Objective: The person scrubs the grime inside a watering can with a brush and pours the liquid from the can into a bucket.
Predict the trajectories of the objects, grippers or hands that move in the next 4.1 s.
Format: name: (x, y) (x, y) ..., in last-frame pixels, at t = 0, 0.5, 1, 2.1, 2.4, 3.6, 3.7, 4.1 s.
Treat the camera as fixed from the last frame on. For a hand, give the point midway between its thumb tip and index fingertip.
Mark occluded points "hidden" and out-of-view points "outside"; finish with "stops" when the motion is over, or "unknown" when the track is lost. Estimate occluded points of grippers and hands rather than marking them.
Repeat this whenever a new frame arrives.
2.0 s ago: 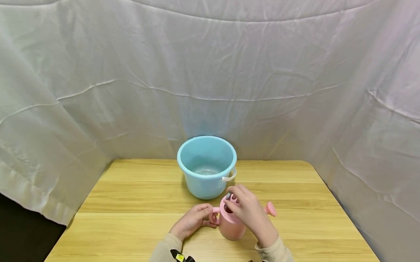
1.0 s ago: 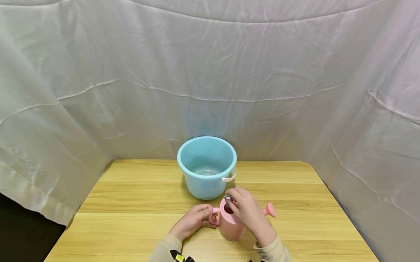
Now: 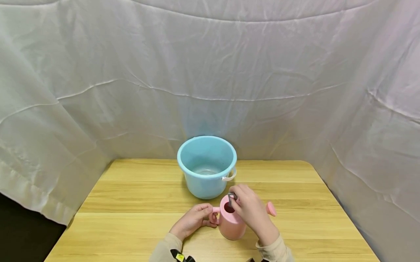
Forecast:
right hand: (232, 196) (231, 196) (230, 197) (234, 194) (234, 193) (232, 185) (233, 183) (234, 181)

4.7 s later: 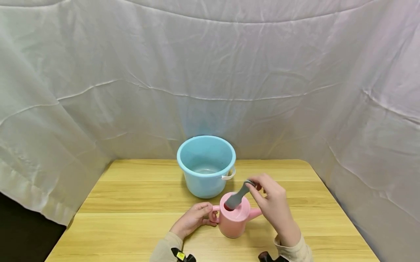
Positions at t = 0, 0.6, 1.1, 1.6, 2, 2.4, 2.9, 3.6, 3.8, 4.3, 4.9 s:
gray-blue scrub brush: (238, 196) (248, 202) (250, 202) (258, 197) (270, 190) (274, 190) (273, 193) (271, 199) stops
right hand: (248, 184) (271, 197) (275, 202) (285, 199) (293, 197) (291, 197) (289, 201) (285, 214) (285, 216) (284, 216) (286, 204)

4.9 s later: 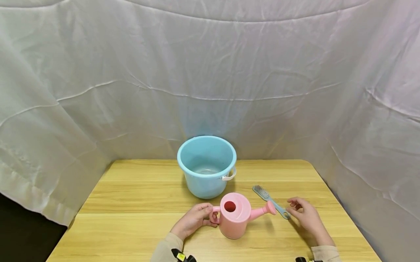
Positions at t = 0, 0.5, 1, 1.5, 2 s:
right hand: (288, 205) (289, 199) (290, 193) (288, 184) (278, 167)

